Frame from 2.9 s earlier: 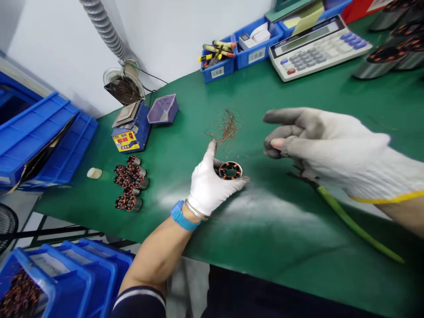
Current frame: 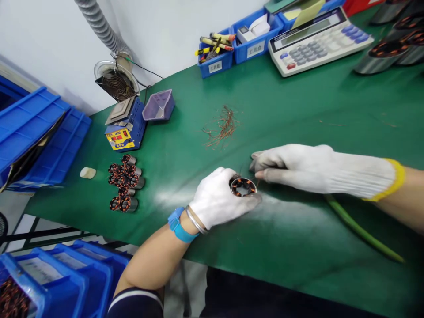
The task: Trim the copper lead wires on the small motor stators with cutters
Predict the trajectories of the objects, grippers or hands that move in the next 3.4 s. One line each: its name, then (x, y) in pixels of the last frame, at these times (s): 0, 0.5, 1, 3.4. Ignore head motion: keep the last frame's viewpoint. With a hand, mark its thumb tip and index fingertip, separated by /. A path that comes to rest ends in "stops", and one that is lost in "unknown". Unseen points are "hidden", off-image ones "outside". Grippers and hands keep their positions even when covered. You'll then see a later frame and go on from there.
small copper-wound motor stator: (243, 187) (238, 182) (243, 192) (246, 198)
green-handled wire cutters: (338, 207) (338, 207) (338, 207) (334, 176)
left hand: (259, 196)/(240, 186) (263, 191)/(236, 191) (251, 184)/(236, 180) (259, 178)/(248, 153)
right hand: (252, 176)/(259, 181) (234, 172)/(234, 176) (260, 211)/(250, 180) (332, 181)/(303, 159)

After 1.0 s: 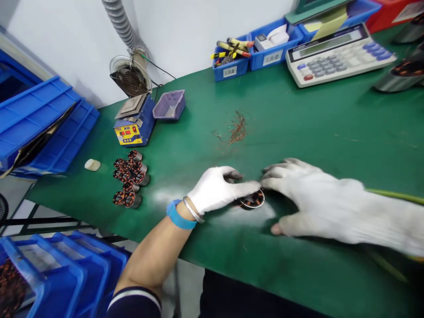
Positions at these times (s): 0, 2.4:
green-handled wire cutters: (374, 196) (353, 192)
left hand: (262, 190)/(244, 186) (272, 186)/(259, 159)
right hand: (267, 218)/(258, 187) (345, 196)/(315, 171)

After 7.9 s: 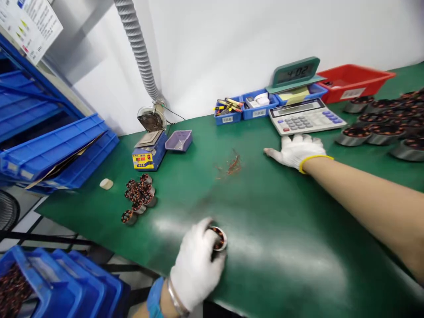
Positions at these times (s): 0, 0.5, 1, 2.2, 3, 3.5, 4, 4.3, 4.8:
small copper-wound motor stator: (217, 238) (270, 237) (265, 234) (260, 230) (260, 234) (261, 235) (266, 234) (263, 230) (263, 221)
left hand: (215, 247)/(220, 240) (288, 273)/(256, 193) (294, 265)/(247, 188) (278, 248)/(247, 188) (265, 238)/(269, 230) (267, 238)/(268, 232) (268, 236)/(267, 234) (268, 237)/(265, 222) (265, 239)/(259, 215)

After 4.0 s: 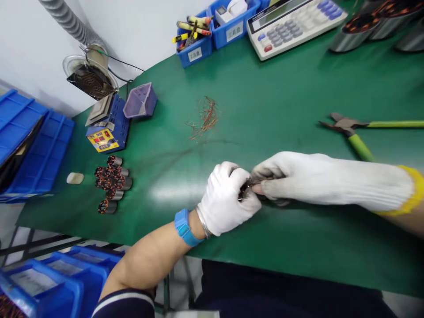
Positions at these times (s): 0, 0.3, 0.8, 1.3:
small copper-wound motor stator: (246, 188) (242, 185) (241, 178) (243, 194)
left hand: (248, 190)/(246, 188) (248, 191)/(243, 177) (243, 200)/(236, 172) (238, 179)/(244, 195)
right hand: (251, 189)/(266, 196) (249, 189)/(268, 197) (258, 186)/(267, 196) (257, 197)/(286, 206)

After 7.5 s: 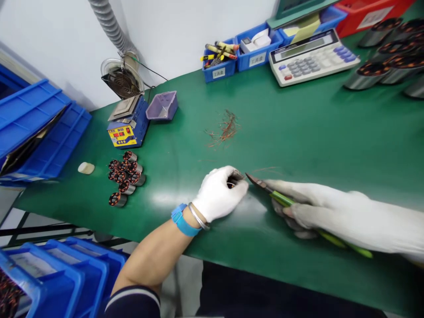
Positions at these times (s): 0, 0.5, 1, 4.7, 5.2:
small copper-wound motor stator: (234, 182) (231, 180) (233, 180) (241, 188) (243, 195)
green-handled wire cutters: hidden (302, 196) (331, 184) stops
left hand: (246, 185)/(240, 184) (236, 188)/(220, 147) (243, 192)/(234, 180) (258, 196)/(232, 190) (248, 179)/(240, 183)

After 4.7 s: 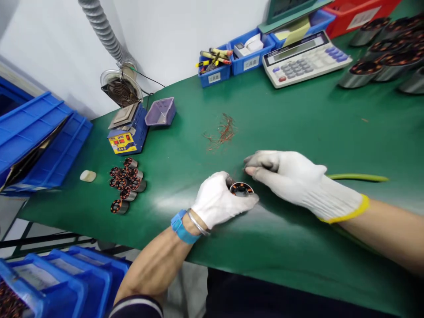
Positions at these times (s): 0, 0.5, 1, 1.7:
small copper-wound motor stator: (241, 191) (244, 198) stops
left hand: (259, 199)/(233, 194) (248, 182)/(241, 187) (250, 192)/(239, 185) (247, 177)/(239, 183)
right hand: (249, 165)/(247, 170) (237, 209)/(238, 186) (245, 204)/(239, 189) (246, 203)/(239, 186)

